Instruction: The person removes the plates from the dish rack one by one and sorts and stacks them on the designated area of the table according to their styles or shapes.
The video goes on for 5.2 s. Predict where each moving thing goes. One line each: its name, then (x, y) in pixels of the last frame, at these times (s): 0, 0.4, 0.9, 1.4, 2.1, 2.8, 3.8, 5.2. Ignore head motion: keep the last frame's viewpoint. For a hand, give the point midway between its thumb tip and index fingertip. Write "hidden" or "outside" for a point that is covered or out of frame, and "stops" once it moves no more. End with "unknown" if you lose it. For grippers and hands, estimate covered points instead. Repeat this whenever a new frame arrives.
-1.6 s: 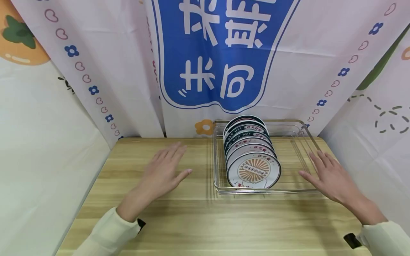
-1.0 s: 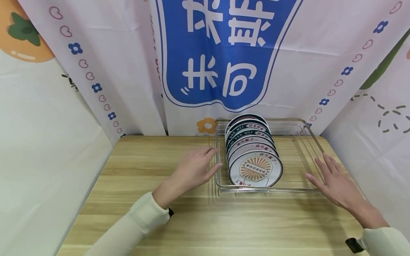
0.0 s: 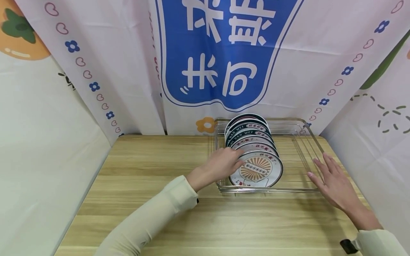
white plate with orange sunburst: (256, 169) (255, 169) (255, 169) (254, 168) (248, 153) (201, 121) (192, 141) (193, 148)
left hand: (239, 159) (239, 159) (237, 160) (235, 163) (222, 152) (178, 127) (175, 147) (176, 154)

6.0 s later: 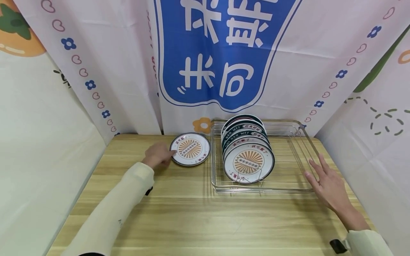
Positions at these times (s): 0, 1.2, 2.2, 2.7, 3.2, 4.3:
white plate with orange sunburst: (248, 163) (248, 163) (248, 163) (247, 163) (246, 162) (226, 139)
left hand: (166, 156) (218, 144) (233, 155) (232, 156) (229, 156) (207, 138)

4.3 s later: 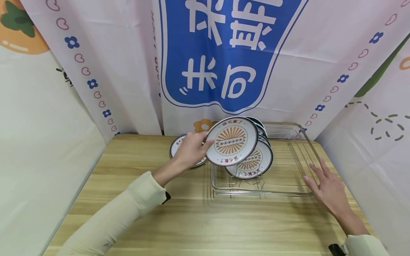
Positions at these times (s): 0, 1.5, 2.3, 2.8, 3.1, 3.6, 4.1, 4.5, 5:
white plate with orange sunburst: (231, 141) (183, 143) (185, 149) (186, 150) (188, 151) stops
left hand: (208, 140) (164, 147) (167, 152) (167, 154) (168, 156) (169, 156) (172, 142) (201, 137) (227, 145)

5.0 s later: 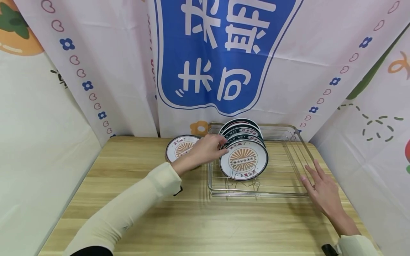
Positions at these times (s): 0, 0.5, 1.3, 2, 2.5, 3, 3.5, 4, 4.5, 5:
white plate with orange sunburst: (243, 160) (243, 160) (244, 160) (244, 160) (241, 152) (228, 141) (205, 137) (177, 140) (171, 151) (176, 154)
left hand: (222, 147) (227, 151) (225, 152) (223, 154) (219, 149) (206, 140) (182, 139) (157, 143) (154, 152) (160, 156)

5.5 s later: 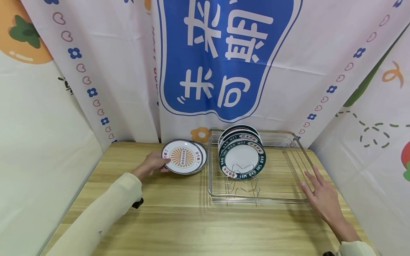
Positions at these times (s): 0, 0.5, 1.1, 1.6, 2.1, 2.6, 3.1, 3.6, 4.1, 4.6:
left hand: (164, 161) (167, 165) (167, 165) (167, 155) (201, 141) (227, 143) (233, 144) (233, 146) (233, 149) (234, 145)

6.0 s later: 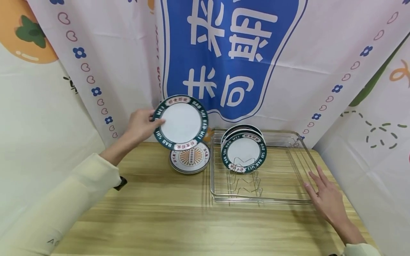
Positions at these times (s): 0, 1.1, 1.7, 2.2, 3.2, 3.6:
white plate with green lettered rim: (181, 122) (143, 151) (147, 155) stops
left hand: (158, 120) (124, 155) (125, 159) (126, 162) (122, 164) (127, 153)

